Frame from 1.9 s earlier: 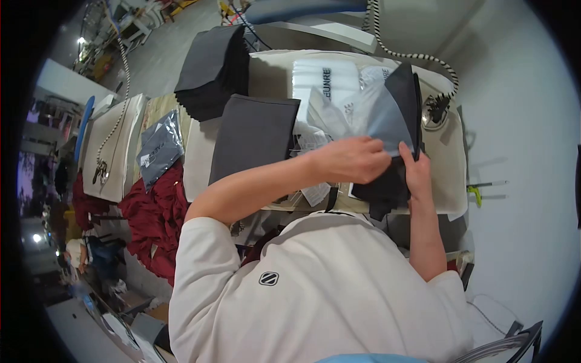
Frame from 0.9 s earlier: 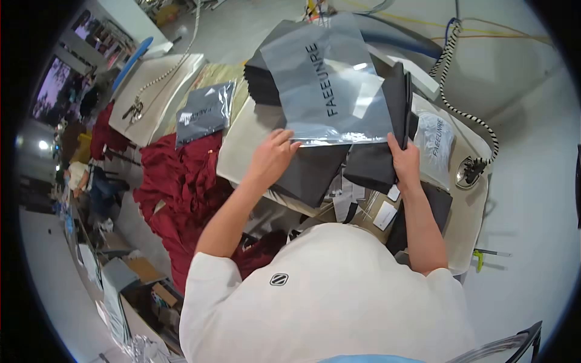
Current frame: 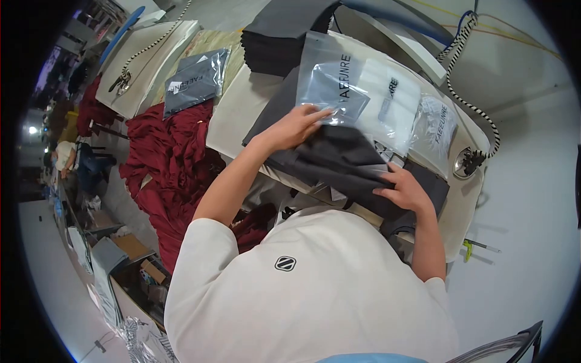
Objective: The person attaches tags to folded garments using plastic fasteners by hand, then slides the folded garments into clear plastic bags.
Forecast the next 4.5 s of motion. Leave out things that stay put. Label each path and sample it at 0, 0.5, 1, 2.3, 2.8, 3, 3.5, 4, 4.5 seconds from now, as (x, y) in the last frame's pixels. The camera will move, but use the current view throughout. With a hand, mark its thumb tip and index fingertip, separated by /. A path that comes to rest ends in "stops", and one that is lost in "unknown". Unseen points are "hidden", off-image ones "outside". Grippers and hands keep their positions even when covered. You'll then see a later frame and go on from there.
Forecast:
folded dark gray garment: (343, 163) (369, 162) (313, 118) (306, 114) (301, 120) (303, 118) (310, 115) (281, 117) (191, 90)
clear FAEEUNRE plastic bag: (343, 82) (322, 81) (291, 88) (303, 114) (301, 120) (302, 118) (310, 115) (282, 116) (191, 90)
left hand: (310, 126)/(321, 112) (308, 134)/(307, 112) (331, 131)/(330, 103) (347, 178)/(352, 151) (381, 129)/(379, 128) (386, 125)/(385, 124) (359, 130)/(350, 126) (234, 130)/(241, 123) (212, 121)/(215, 120)
right hand: (377, 195)/(380, 185) (379, 173)/(385, 170) (344, 155)/(347, 144) (345, 171)/(340, 156) (383, 130)/(375, 129) (379, 139)/(371, 135) (346, 174)/(341, 177) (301, 190)/(294, 179) (348, 192)/(347, 184)

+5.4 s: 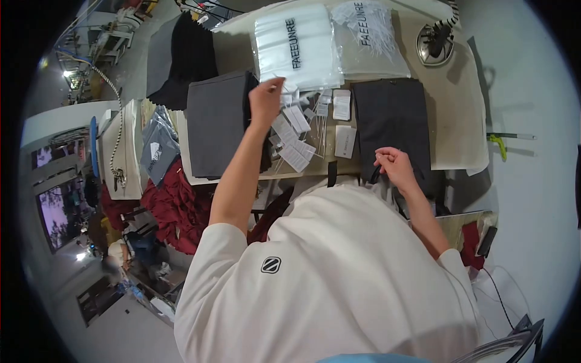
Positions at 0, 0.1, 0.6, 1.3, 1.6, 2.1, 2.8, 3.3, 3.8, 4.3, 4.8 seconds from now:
white tags on plastic fastener: (287, 93) (287, 92) (283, 91) (403, 137) (438, 137) (411, 131) (409, 130) (409, 123) (409, 123) (414, 126) (409, 129)
left hand: (282, 87)/(284, 83) (273, 79)/(275, 76) (249, 67)/(243, 58) (399, 126)/(397, 117) (396, 130)/(392, 128) (398, 130)/(394, 131) (374, 124)/(373, 123) (399, 117)/(398, 114) (403, 119)/(403, 116) (393, 99)/(392, 86) (366, 95)/(361, 89)
right hand: (377, 154)/(374, 153) (379, 157)/(376, 155) (375, 151)/(373, 147) (412, 156)/(415, 147) (444, 149)/(443, 147) (424, 136)/(424, 135) (412, 130)/(411, 135) (413, 120)/(411, 121) (413, 120)/(411, 121) (418, 89)/(419, 86) (422, 89)/(421, 89)

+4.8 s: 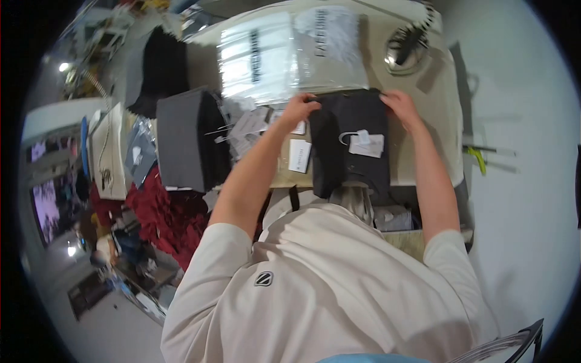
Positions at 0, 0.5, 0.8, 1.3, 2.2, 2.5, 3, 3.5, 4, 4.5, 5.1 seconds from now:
folded dark gray garment: (350, 141) (322, 140) (182, 154) (187, 139) (188, 137) (190, 147) (179, 150) (175, 143) (240, 129) (396, 202) (391, 176)
white tags on plastic fastener: (364, 143) (332, 157) (185, 175) (181, 146) (187, 145) (190, 150) (176, 157) (177, 152) (249, 154) (398, 236) (401, 213)
left hand: (318, 108)/(316, 102) (275, 141)/(283, 136) (141, 157)/(148, 148) (155, 126)/(162, 121) (164, 166)/(158, 159) (175, 182)/(171, 173) (177, 180)/(158, 174) (192, 184)/(177, 172) (181, 122)/(189, 114) (261, 102)/(253, 99) (271, 100)/(271, 91)
right hand: (380, 101)/(381, 101) (358, 120)/(350, 113) (195, 125)/(190, 125) (192, 115)/(190, 114) (207, 151)/(215, 149) (203, 155)/(213, 141) (188, 170)/(184, 139) (174, 172)/(187, 162) (240, 182)/(246, 167) (366, 223)/(378, 228) (367, 206)/(378, 209)

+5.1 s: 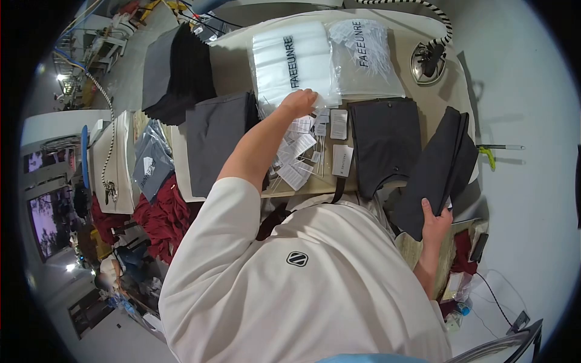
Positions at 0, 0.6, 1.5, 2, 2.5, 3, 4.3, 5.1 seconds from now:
folded dark gray garment: (438, 172) (420, 165) (329, 124) (260, 77) (285, 115) (228, 187) (197, 176) (206, 173)
white tags on plastic fastener: (448, 203) (437, 195) hidden hidden (312, 110) (251, 183) hidden (228, 169)
clear FAEEUNRE plastic bag: (292, 65) (290, 65) (282, 122) (248, 66) (178, 127) (184, 130) (183, 156) (190, 159)
left hand: (314, 106)/(313, 97) (281, 63)/(280, 63) (295, 178)/(295, 173) (189, 153)/(187, 141) (195, 179)/(192, 175) (198, 167)/(199, 150) (209, 159)/(196, 142) unknown
right hand: (425, 199)/(431, 201) (412, 191)/(416, 191) (334, 137)/(335, 142) (269, 91)/(277, 97) (288, 133)/(297, 129) (269, 192)/(270, 183) (228, 180)/(227, 171) (258, 187)/(241, 179)

